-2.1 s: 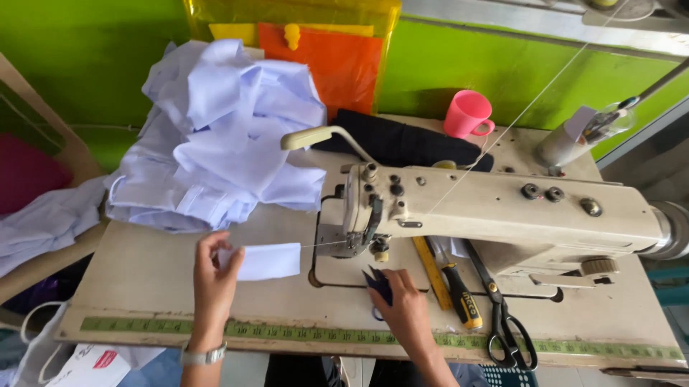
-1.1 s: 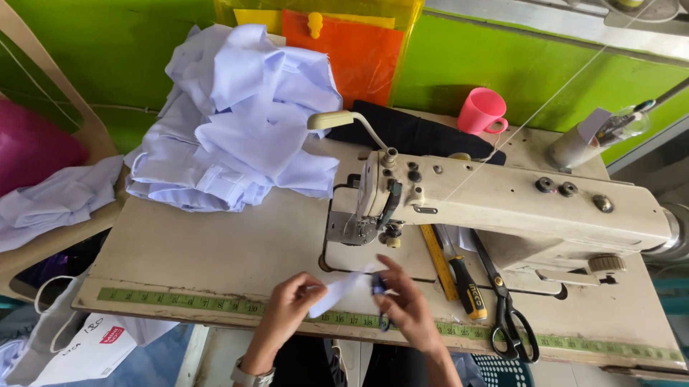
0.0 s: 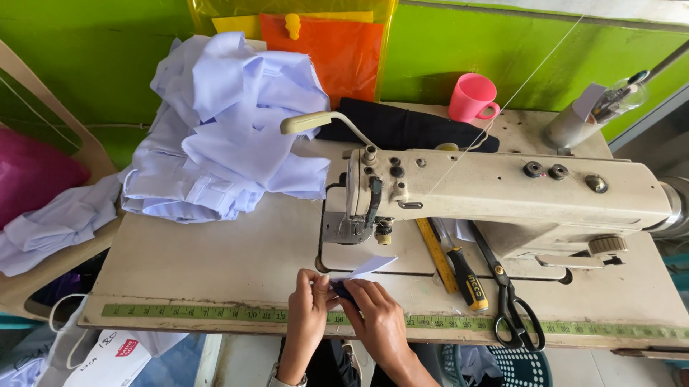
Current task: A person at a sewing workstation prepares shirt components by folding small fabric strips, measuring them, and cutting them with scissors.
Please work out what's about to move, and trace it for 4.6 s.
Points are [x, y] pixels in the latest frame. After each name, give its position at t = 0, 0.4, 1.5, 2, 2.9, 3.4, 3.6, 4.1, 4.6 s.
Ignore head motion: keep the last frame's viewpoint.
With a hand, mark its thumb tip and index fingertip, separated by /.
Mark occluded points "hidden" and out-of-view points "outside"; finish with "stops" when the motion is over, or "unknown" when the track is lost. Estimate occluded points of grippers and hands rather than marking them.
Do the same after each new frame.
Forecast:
small folded pale lavender fabric rectangle: [364, 273] [342, 262] [338, 280] [346, 266] [346, 264] [348, 261] [347, 261] [350, 260] [348, 255]
blue thread snips: [344, 291] [403, 269] [413, 279] stops
left hand: [324, 279]/[322, 287] [299, 269]/[292, 270] [343, 279]/[342, 265] [341, 260]/[354, 242] [345, 257]/[355, 240] [349, 260]/[357, 238] [350, 261]/[358, 237] [355, 260]/[360, 235] [338, 305]/[350, 287]
right hand: [344, 299]/[347, 282] [396, 273]/[407, 254] [347, 308]/[342, 295] [350, 294]/[347, 279] [351, 291]/[349, 276] [354, 287]/[351, 271] [353, 287]/[351, 273] [366, 304]/[355, 282] [368, 309]/[354, 286]

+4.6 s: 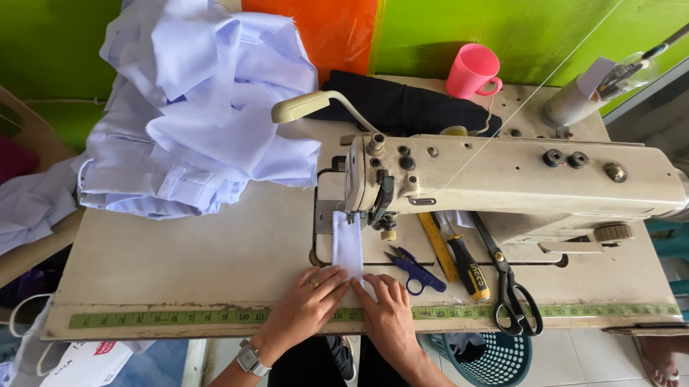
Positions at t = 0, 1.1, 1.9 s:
small folded pale lavender fabric rectangle: [347, 247] [348, 225] [344, 201]
left hand: [338, 301]/[351, 282] [327, 266]/[349, 260] [326, 240]/[347, 231]
right hand: [369, 303]/[354, 280] [373, 275]/[356, 256] [373, 261]/[360, 241]

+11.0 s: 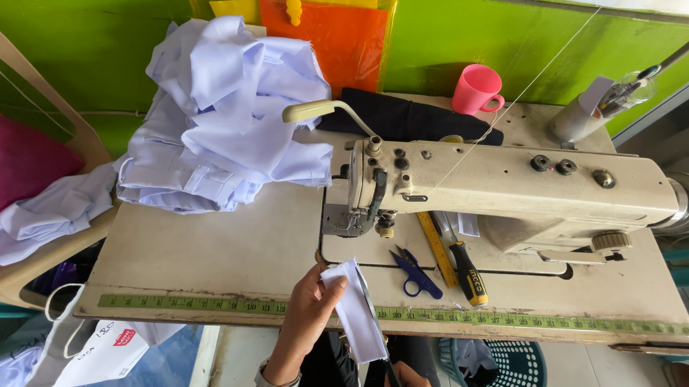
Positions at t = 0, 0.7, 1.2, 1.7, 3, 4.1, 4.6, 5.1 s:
small folded pale lavender fabric rectangle: [354, 312] [356, 315] [354, 313] [350, 303] [327, 326] [320, 310] [327, 304] [296, 276]
large black tailor's scissors: hidden hidden [382, 344] [376, 339] [420, 331] hidden hidden [409, 351]
left hand: [344, 281]/[347, 278] [346, 282]/[349, 279] [347, 280]/[350, 275] [341, 271]/[343, 271] [342, 287]/[348, 293] [319, 276]/[328, 275] [324, 291]/[331, 292] [317, 283]/[319, 277]

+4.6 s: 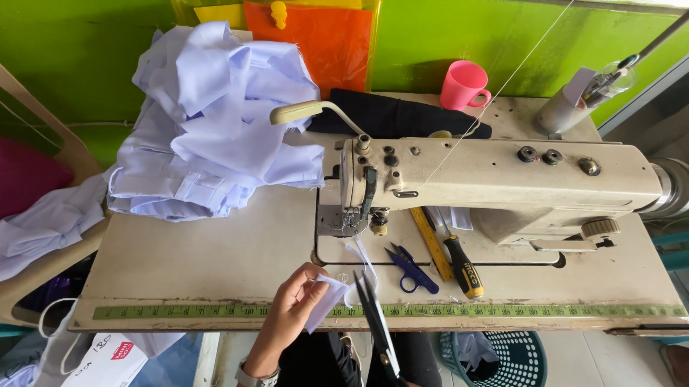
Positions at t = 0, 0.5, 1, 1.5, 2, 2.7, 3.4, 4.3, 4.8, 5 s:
small folded pale lavender fabric rectangle: [326, 300] [294, 274] [288, 267] [286, 272] [285, 271] [285, 272] [291, 270] stops
large black tailor's scissors: hidden [409, 343] [409, 344] [411, 319] [399, 303] [398, 301] [478, 300] [494, 259] [491, 264] [491, 264]
left hand: [322, 286]/[329, 287] [315, 280]/[317, 273] [318, 277]/[316, 270] [317, 263]/[313, 266] [317, 263]/[312, 265] [316, 268]/[314, 263] [355, 274]/[350, 280] [299, 210]/[313, 210] [273, 268]/[278, 259] [271, 269]/[278, 262]

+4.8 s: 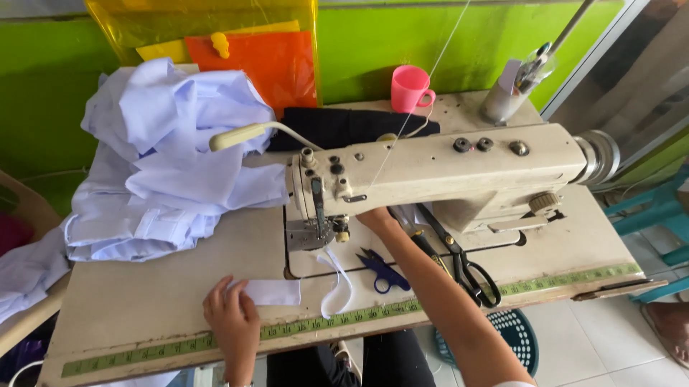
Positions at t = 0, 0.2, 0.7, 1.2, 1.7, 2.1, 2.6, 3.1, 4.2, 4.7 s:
small folded pale lavender fabric rectangle: [263, 292] [267, 295] [267, 295] [267, 295] [267, 295] [310, 311] stops
thin pale fabric offcut: [339, 282] [339, 282] [326, 288] [430, 376] [484, 339] hidden hidden hidden hidden hidden
left hand: [242, 294]/[246, 284] [241, 296]/[246, 287] [234, 300]/[242, 290] [239, 296]/[248, 287] [261, 295]/[262, 284] [347, 349]/[343, 307] [263, 347]/[267, 334] [270, 325]/[271, 313] [277, 295]/[275, 285] [277, 300]/[275, 288]
right hand: [354, 216]/[360, 229] [350, 229]/[353, 237] [331, 284]/[331, 279] [418, 364]/[419, 365] [508, 328]/[514, 320] [462, 340]/[461, 331] [428, 217]/[418, 224] [422, 208]/[425, 205] [336, 322]/[334, 312] [335, 324]/[332, 313]

